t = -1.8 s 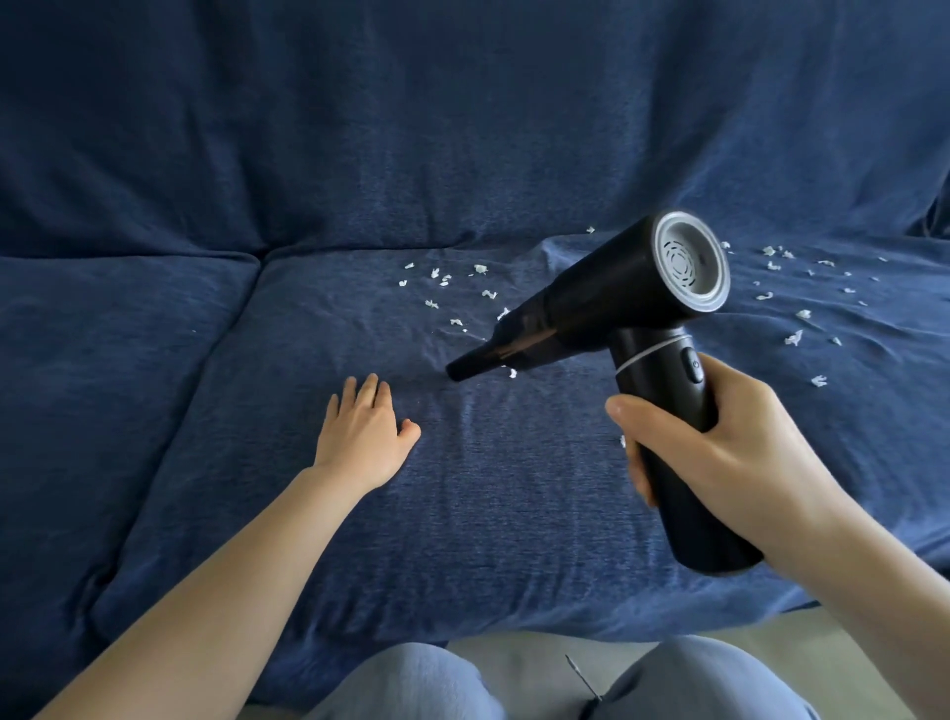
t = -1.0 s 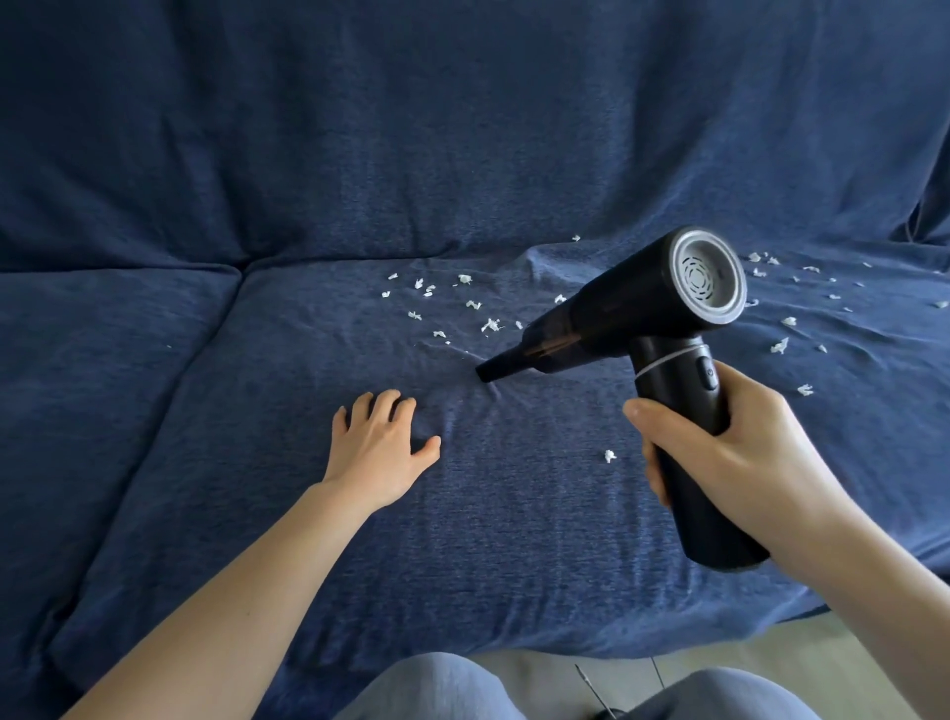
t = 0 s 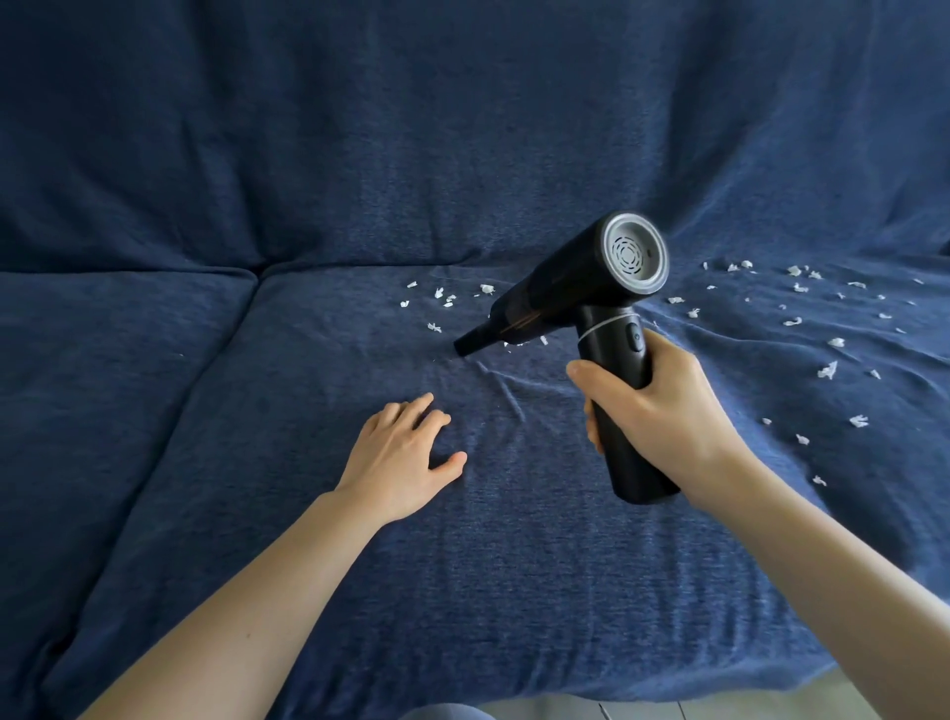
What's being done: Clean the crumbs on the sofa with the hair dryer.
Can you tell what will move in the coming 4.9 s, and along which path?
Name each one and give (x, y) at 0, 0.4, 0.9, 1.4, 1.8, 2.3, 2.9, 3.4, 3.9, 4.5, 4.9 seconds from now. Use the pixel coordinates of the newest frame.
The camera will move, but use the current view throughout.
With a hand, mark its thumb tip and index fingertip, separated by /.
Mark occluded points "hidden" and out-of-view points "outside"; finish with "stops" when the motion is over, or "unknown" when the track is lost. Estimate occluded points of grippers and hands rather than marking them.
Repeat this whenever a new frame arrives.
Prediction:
black handheld vacuum shaped like a hair dryer: (591, 294) (543, 275) (484, 254) (474, 231) (527, 232) (584, 235) (605, 239) (650, 246) (653, 260) (743, 286) (773, 283)
left hand: (464, 451)/(449, 413) (466, 444)/(447, 413) (464, 437)/(448, 402) (464, 440)/(446, 405) (473, 439)/(451, 390) (492, 439)/(449, 393) (495, 441)/(469, 392) (489, 439)/(467, 395) (519, 430)/(492, 390) (544, 432)/(511, 395) (548, 436)/(510, 396)
right hand: (573, 364)/(599, 374) (527, 337)/(549, 346) (474, 299)/(497, 307) (464, 270)/(486, 274) (515, 278)/(537, 282) (570, 287)/(592, 293) (589, 288)/(607, 293) (630, 305)/(648, 311) (635, 317)/(654, 323) (725, 352)/(743, 357) (755, 347)/(773, 352)

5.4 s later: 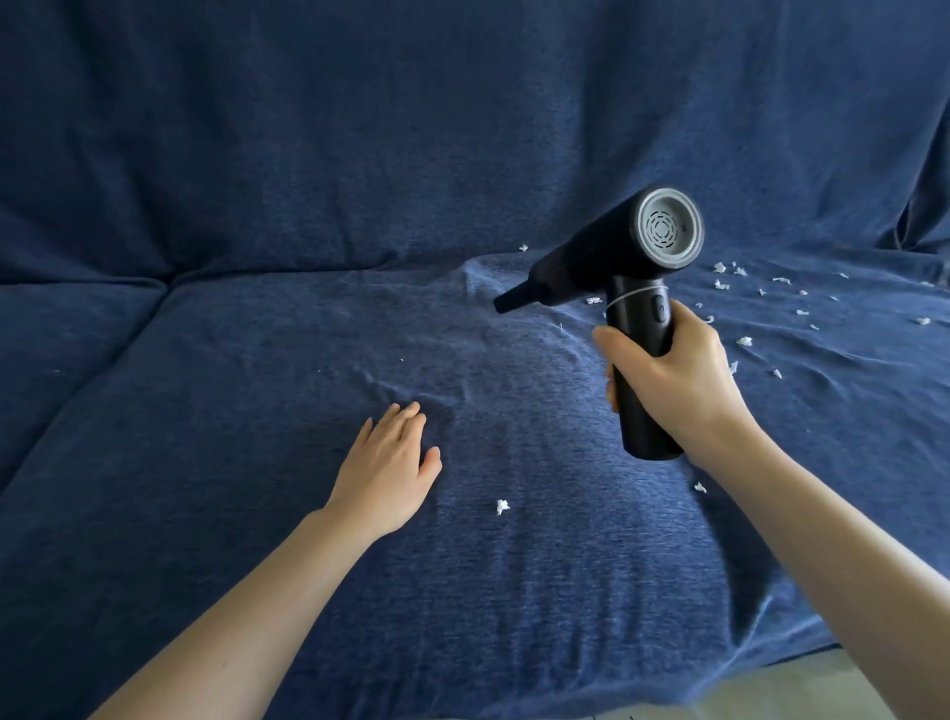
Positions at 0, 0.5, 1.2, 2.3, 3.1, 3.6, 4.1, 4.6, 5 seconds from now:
black handheld vacuum shaped like a hair dryer: (622, 267) (621, 269) (826, 486) outside outside outside outside outside outside
left hand: (434, 441)/(421, 403) (436, 451)/(438, 412) (447, 465)/(435, 420) (502, 465)/(492, 420) (595, 472)/(582, 422) (628, 463)/(601, 422) (625, 461)/(608, 439) (622, 458)/(614, 430) (624, 457)/(615, 426)
right hand: (599, 330)/(624, 337) (601, 337)/(626, 343) (813, 649)/(871, 650) outside outside outside outside outside outside

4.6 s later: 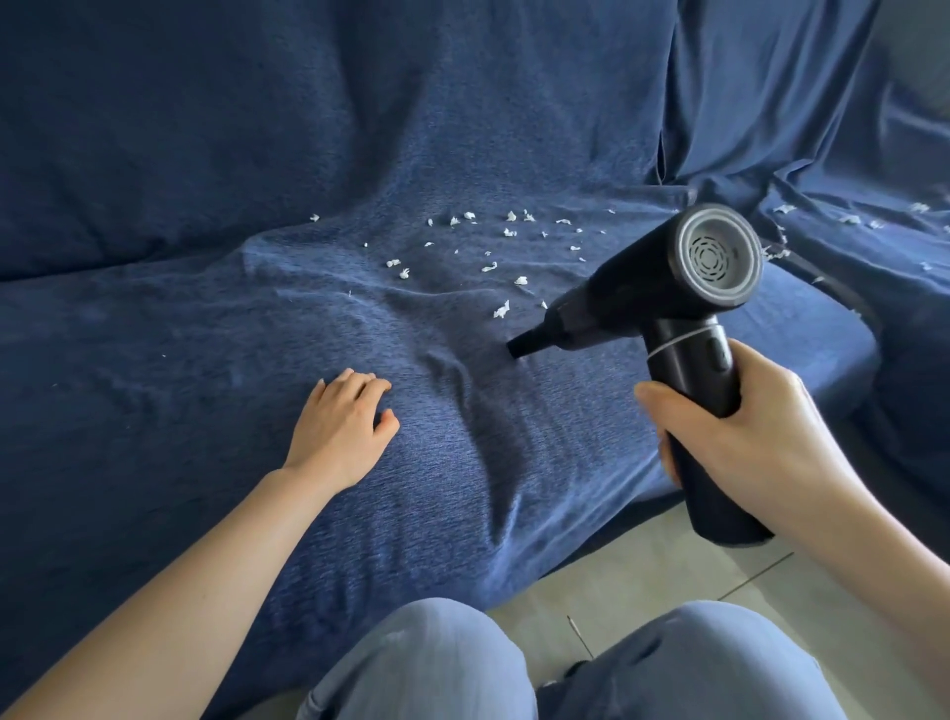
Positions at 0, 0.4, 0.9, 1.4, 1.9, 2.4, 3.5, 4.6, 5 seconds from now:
black handheld vacuum shaped like a hair dryer: (661, 303) (625, 264) (654, 247) (628, 230) (579, 215) (560, 198) (480, 210) (421, 195) (403, 177)
left hand: (386, 408)/(385, 384) (389, 406)/(386, 380) (426, 398)/(408, 362) (433, 399)/(417, 362) (435, 399)/(419, 363) (435, 397)/(420, 363) (429, 382)/(412, 353) stops
right hand: (642, 386)/(672, 398) (600, 337)/(629, 344) (626, 315)/(652, 321) (606, 289)/(630, 294) (564, 269)/(584, 273) (548, 247)/(566, 249) (473, 258)/(493, 262) (415, 235)/(436, 239) (396, 221)/(416, 227)

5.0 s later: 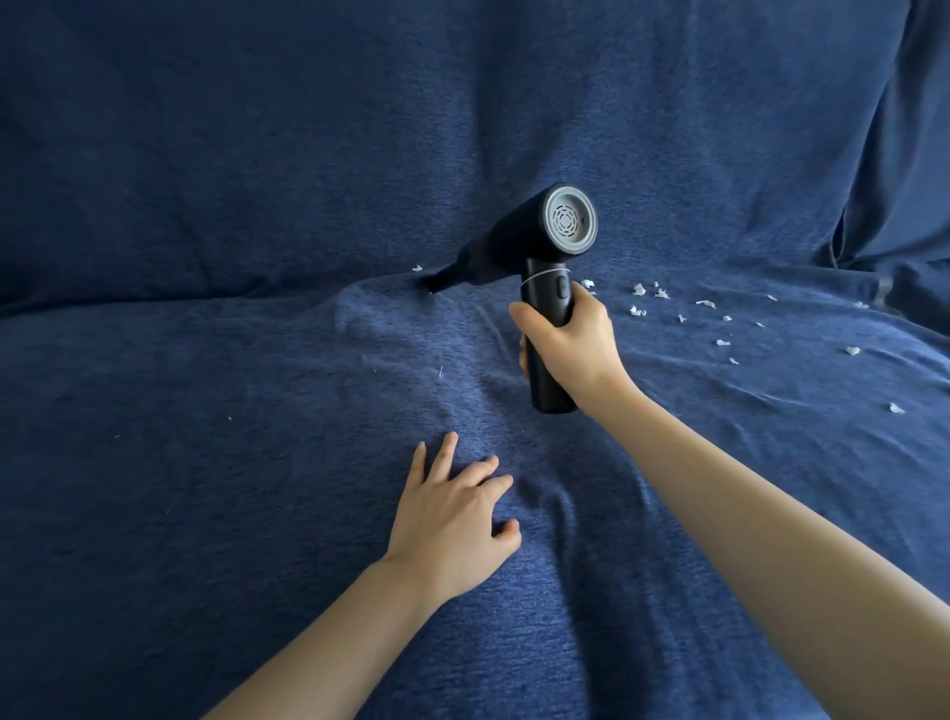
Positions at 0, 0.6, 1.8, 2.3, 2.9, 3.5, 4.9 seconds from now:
black handheld vacuum shaped like a hair dryer: (534, 252) (491, 191) (669, 241) (702, 248) (671, 251) (709, 236) (774, 255)
left hand: (519, 511)/(513, 461) (514, 508)/(515, 487) (564, 496)/(539, 479) (585, 508)/(557, 454) (583, 510)/(550, 476) (632, 497)/(605, 456) (626, 481)/(612, 460)
right hand: (515, 305)/(539, 314) (475, 242)/(500, 251) (639, 294)/(664, 306) (670, 303)/(693, 314) (648, 292)/(671, 305) (678, 280)/(701, 294) (746, 300)/(763, 313)

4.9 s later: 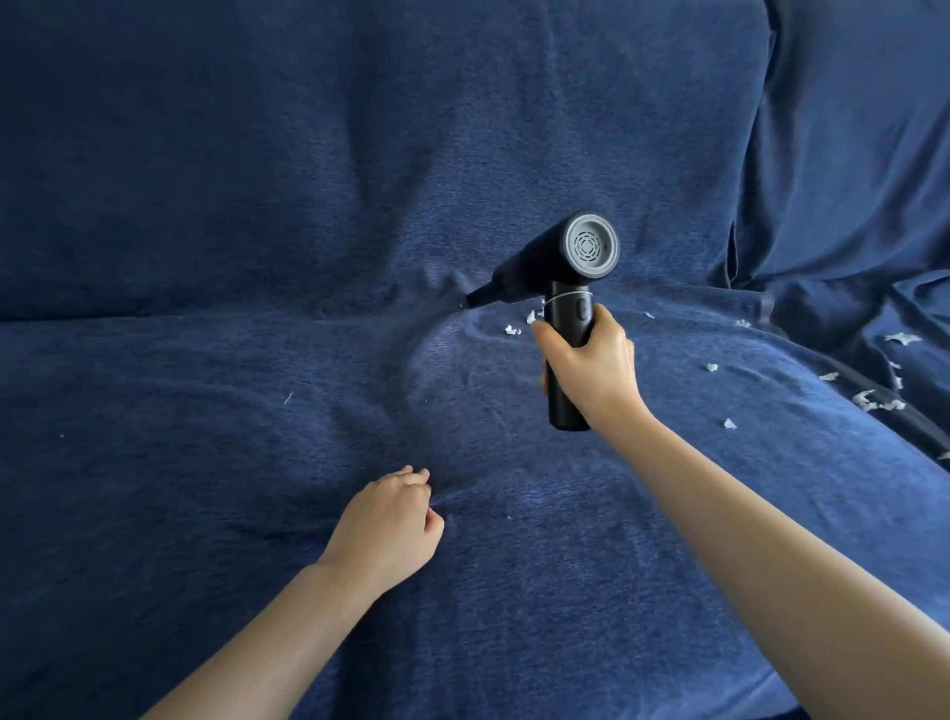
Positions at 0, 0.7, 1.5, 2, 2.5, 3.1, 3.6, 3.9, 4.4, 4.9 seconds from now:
black handheld vacuum shaped like a hair dryer: (558, 276) (642, 294) (652, 278) (634, 270) (678, 250) (717, 294) (708, 309) (672, 302) (549, 275) (554, 271)
left hand: (432, 496)/(435, 476) (469, 496)/(465, 458) (514, 490)/(503, 448) (522, 485)/(501, 474) (520, 486)/(502, 475) (520, 484)/(519, 451) (523, 483)/(523, 447) (518, 489)/(517, 463) (522, 481)/(516, 468) (524, 481)/(519, 462)
right hand: (533, 319)/(559, 332) (614, 343)/(639, 355) (626, 320)/(648, 332) (614, 311)/(634, 321) (644, 290)/(668, 304) (686, 343)/(712, 353) (679, 362)/(705, 371) (649, 352)/(670, 360) (532, 321)/(556, 325) (537, 321)/(559, 328)

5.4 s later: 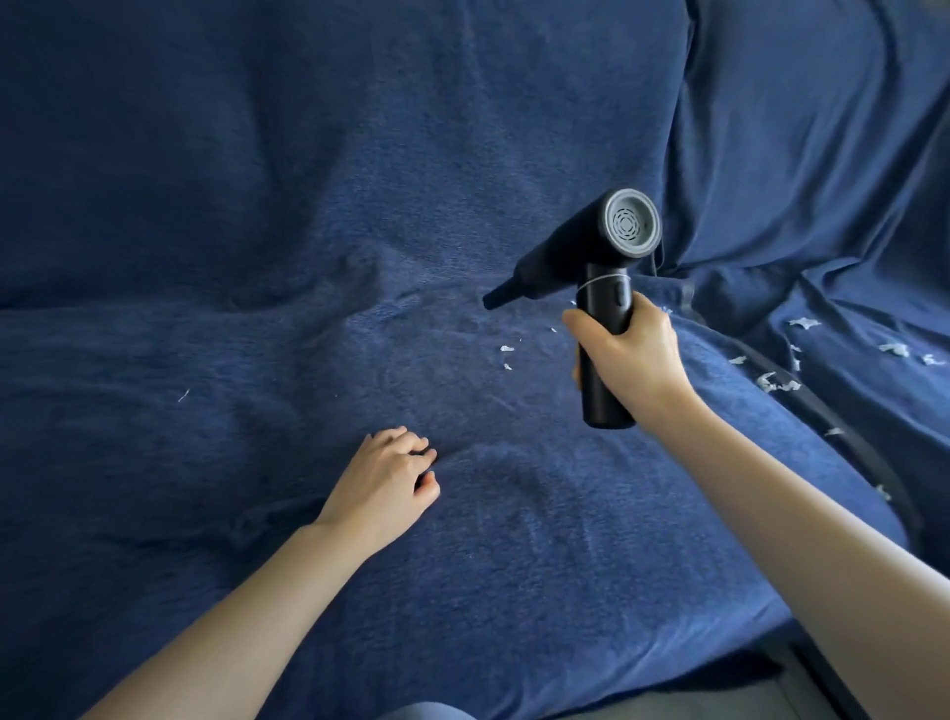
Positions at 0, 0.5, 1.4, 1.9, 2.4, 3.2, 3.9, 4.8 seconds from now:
black handheld vacuum shaped like a hair dryer: (594, 258) (644, 301) (697, 331) (740, 312) (710, 287) (745, 269) (844, 334) outside
left hand: (427, 473)/(429, 453) (444, 460)/(429, 471) (469, 476)/(479, 435) (485, 480)/(473, 438) (544, 448)/(529, 404) (578, 441)/(555, 409) (579, 444)/(571, 413) (623, 456)/(597, 426)
right hand: (570, 312)/(593, 320) (618, 363)/(641, 370) (665, 404)/(692, 414) (705, 371)/(731, 378) (681, 337)/(704, 343) (716, 313)/(737, 323) (805, 396)/(832, 405) (947, 483)/outside

